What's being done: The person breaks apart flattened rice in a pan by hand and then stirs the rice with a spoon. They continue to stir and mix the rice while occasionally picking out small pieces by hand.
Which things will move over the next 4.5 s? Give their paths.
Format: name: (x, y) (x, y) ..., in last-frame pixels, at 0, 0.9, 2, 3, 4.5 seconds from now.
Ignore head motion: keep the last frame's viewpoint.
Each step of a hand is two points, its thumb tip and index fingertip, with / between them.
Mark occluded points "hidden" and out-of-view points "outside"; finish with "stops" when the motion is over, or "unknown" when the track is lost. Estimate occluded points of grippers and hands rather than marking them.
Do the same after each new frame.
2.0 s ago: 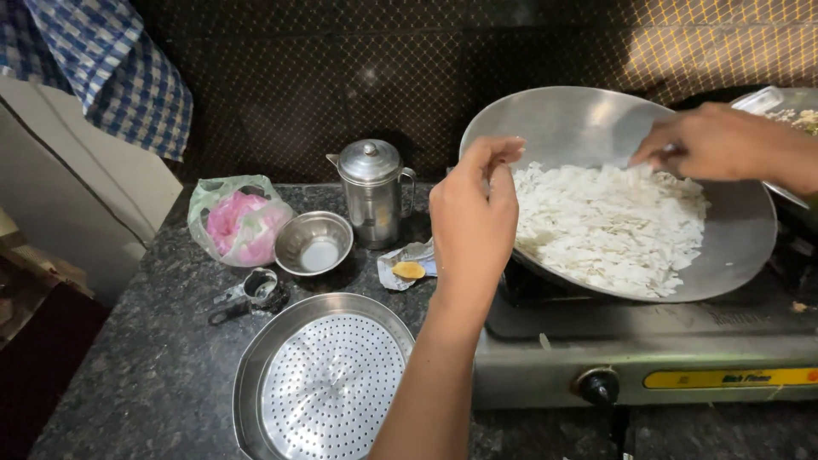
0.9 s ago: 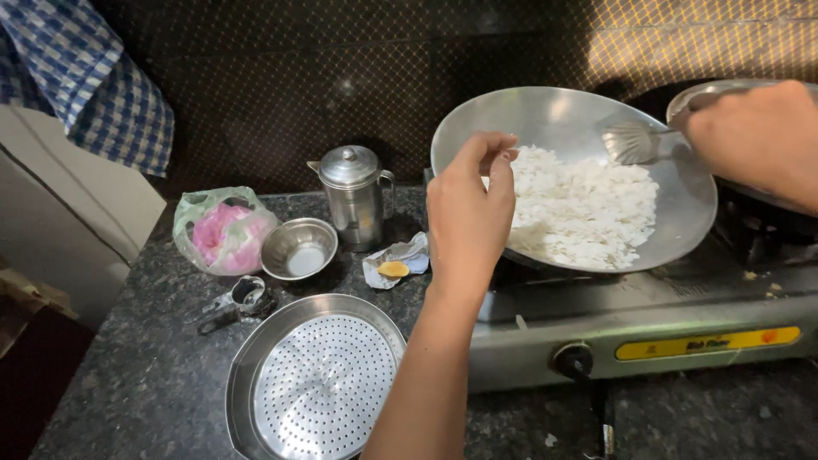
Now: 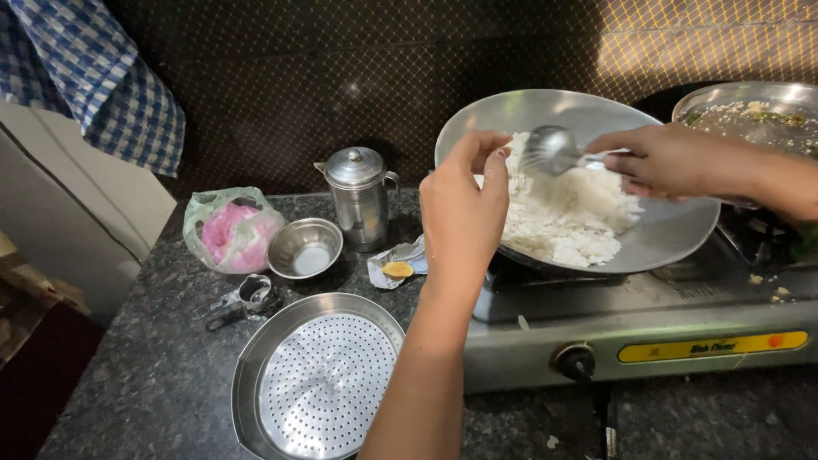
steel serving spoon: (596, 161) (617, 180) (534, 178) (593, 150) (559, 193)
left hand: (496, 153)/(502, 137) (490, 157)/(493, 144) (456, 152)/(463, 138) (466, 157)/(472, 140) (478, 148)/(484, 133)
right hand: (604, 165)/(596, 156) (638, 187)/(609, 172) (564, 163)/(517, 174) (586, 161)/(567, 156) (568, 189)/(580, 198)

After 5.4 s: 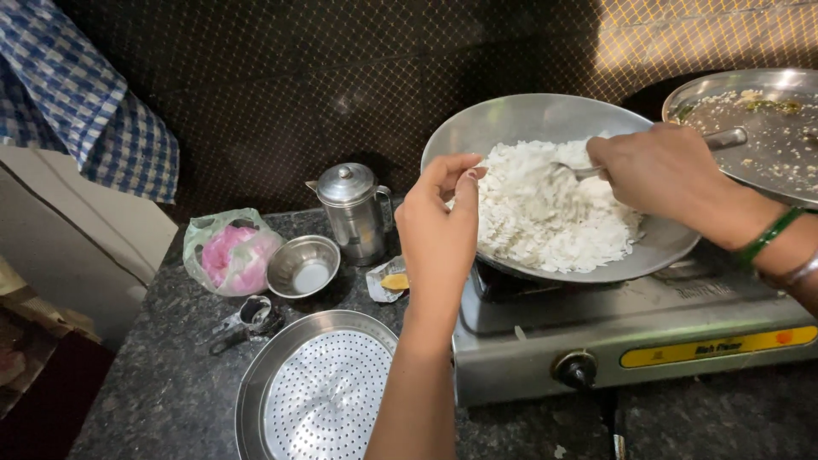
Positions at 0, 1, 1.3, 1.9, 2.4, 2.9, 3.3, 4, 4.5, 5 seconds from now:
steel serving spoon: (601, 170) (657, 175) (631, 159) (628, 169) (649, 161) (653, 181) (654, 183) (646, 192) (639, 193) (641, 198)
white flattened rice: (559, 207) (570, 209) (568, 215) (555, 212) (592, 225) stops
small yellowish food piece: hidden hidden hidden hidden hidden (563, 178) (584, 182) (579, 179) (574, 168) (564, 169)
left hand: (467, 174)/(472, 158) (519, 180)/(518, 171) (523, 211)/(511, 193) (523, 217)/(520, 196) (536, 176)/(541, 166) (564, 181)/(560, 183) (581, 183)/(577, 178) (574, 182)/(570, 179) (560, 173)/(563, 158) (556, 180)/(547, 161)
right hand: (623, 165)/(618, 162) (674, 187)/(664, 179) (642, 168)/(639, 156) (640, 179)/(605, 151) (681, 177)/(638, 134) (683, 194)/(638, 151) (689, 199)/(642, 155) (677, 206)/(631, 163) (669, 207)/(625, 164) (665, 210)/(622, 170)

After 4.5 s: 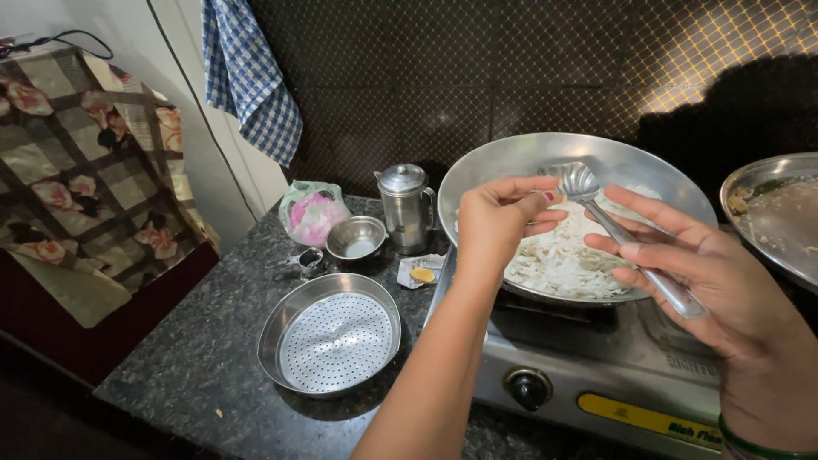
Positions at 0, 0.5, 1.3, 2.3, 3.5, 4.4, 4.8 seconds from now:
left hand: (542, 194)/(552, 183) (540, 200)/(542, 184) (530, 201)/(535, 201) (542, 193)/(546, 185) (542, 196)/(549, 194) (541, 194)/(547, 201) (546, 196)/(552, 202)
right hand: (635, 249)/(613, 203) (630, 251)/(605, 206) (630, 255)/(603, 209) (625, 255)/(594, 208) stops

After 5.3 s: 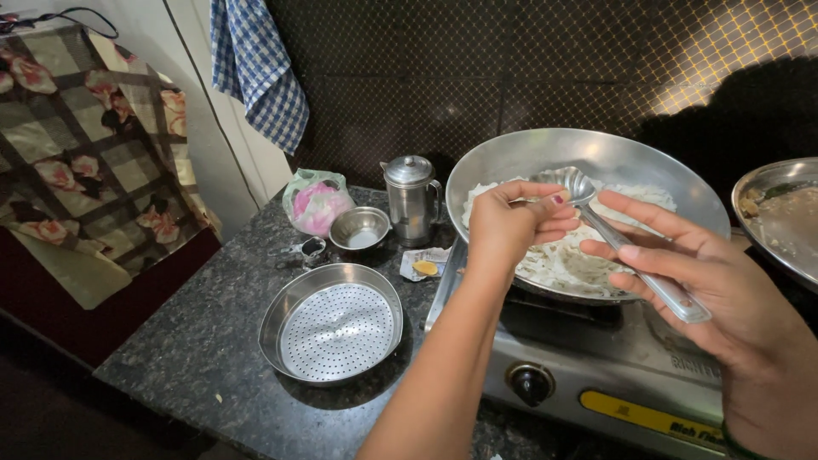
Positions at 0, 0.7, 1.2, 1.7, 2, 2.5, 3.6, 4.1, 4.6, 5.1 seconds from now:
steel serving spoon: (616, 240) (616, 240) (621, 219) (618, 179) (619, 164) (609, 188) (621, 196) (657, 145) (560, 197) (650, 155)
large metal wok: (588, 215) (588, 215) (588, 215) (588, 215) (588, 215) (573, 216) (568, 209) (569, 205) (574, 209) (567, 206)
white flattened rice: (571, 252) (571, 252) (571, 252) (571, 252) (571, 252) (567, 240) (585, 246) (574, 235) (564, 233) (567, 235)
small yellowish food piece: (565, 194) (560, 204) hidden hidden hidden (484, 155) (465, 145) (457, 144) (459, 149) (465, 147)
left hand: (556, 195)/(561, 191) (552, 202)/(555, 202) (538, 167)/(557, 179) (464, 140)/(535, 140) (474, 146)/(516, 148) (477, 156)/(476, 163) (454, 146)/(464, 145) (446, 146)/(456, 145) (446, 149)/(457, 147) (453, 148)/(463, 146)
right hand: (635, 251)/(604, 207) (632, 252)/(603, 209) (633, 232)/(612, 189) (636, 204)/(616, 164) (652, 182)/(635, 167) (670, 195)/(628, 178) (632, 197)/(653, 218) (680, 154)/(669, 136) (583, 182)/(555, 184) (668, 174)/(651, 148)

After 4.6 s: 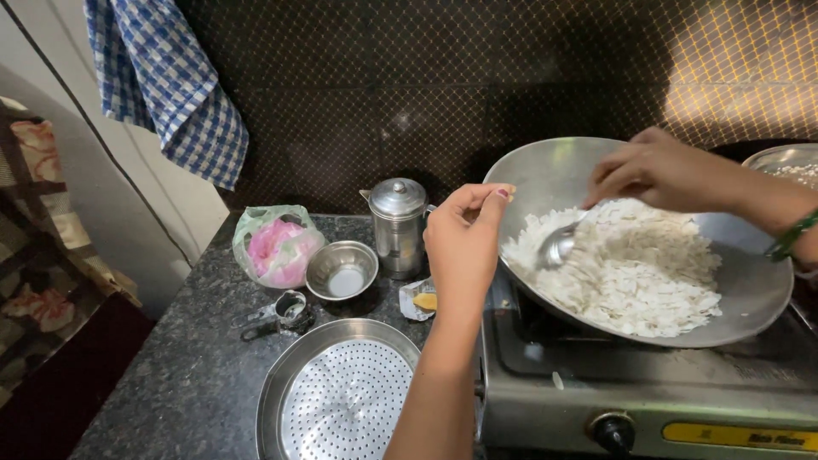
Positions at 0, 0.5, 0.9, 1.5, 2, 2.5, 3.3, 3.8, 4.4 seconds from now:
steel serving spoon: (588, 220) (670, 167) (648, 252) (597, 213) (633, 263) (644, 213) (570, 176) (638, 157) (614, 258)
large metal wok: (636, 241) (629, 239) (624, 239) (625, 237) (622, 236) (621, 236) (623, 241) stops
white flattened rice: (620, 266) (611, 263) (606, 268) (602, 264) (601, 253) (599, 251) (603, 260) (607, 259) (603, 265)
left hand: (497, 193)/(503, 188) (511, 192)/(515, 187) (515, 191)/(518, 185) (511, 188)/(516, 181) (513, 190)/(513, 185) (513, 192)/(514, 187) stops
right hand: (612, 202)/(581, 206) (694, 186)/(669, 159) (641, 256)/(668, 252) (611, 216)/(603, 216) (665, 257)/(633, 259) (676, 215)/(664, 212) (601, 176)/(569, 174) (691, 173)/(648, 163) (619, 252)/(632, 257)

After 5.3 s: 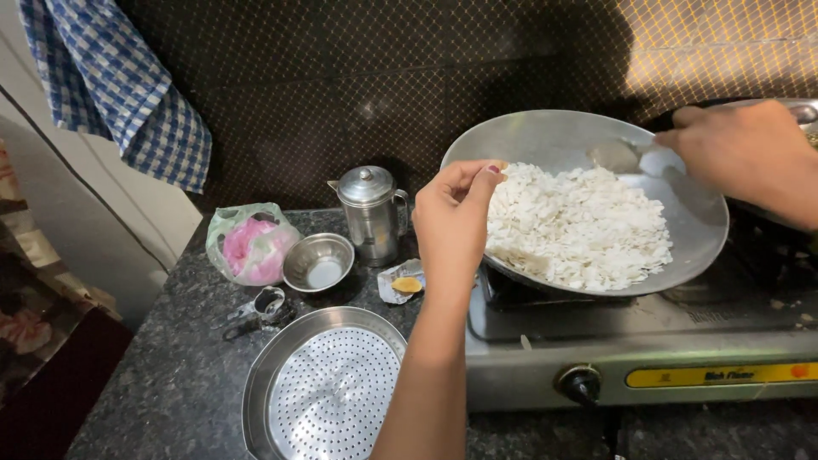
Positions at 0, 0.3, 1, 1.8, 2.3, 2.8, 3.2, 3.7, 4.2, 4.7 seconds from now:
steel serving spoon: (652, 148) (660, 217) (597, 187) (550, 150) (606, 142) (593, 165) (634, 158) (584, 206) (564, 206) (587, 240)
white flattened rice: (575, 226) (574, 228) (559, 227) (558, 228) (563, 233) (563, 233) (560, 233) (547, 230) (552, 226) (542, 214)
small yellowish food piece: (501, 165) (501, 164) (496, 165) (481, 167) (451, 165) (460, 164) (470, 160) (473, 162) (473, 161) (467, 165)
left hand: (492, 173)/(495, 165) (490, 169)/(495, 163) (484, 170)/(490, 164) (469, 173)/(475, 167) (441, 168)/(449, 166) (449, 169)/(456, 164) (458, 165)/(465, 161) (459, 166)/(466, 162) (461, 164)/(468, 161) (454, 169)/(462, 168)
right hand: (692, 158)/(657, 140) (671, 215)/(662, 211) (622, 185)/(610, 180) (554, 157)/(530, 155) (630, 138)/(611, 133) (590, 177)/(566, 175) (655, 158)/(632, 154) (577, 209)/(589, 209) (562, 199)/(573, 208) (598, 237)/(610, 243)

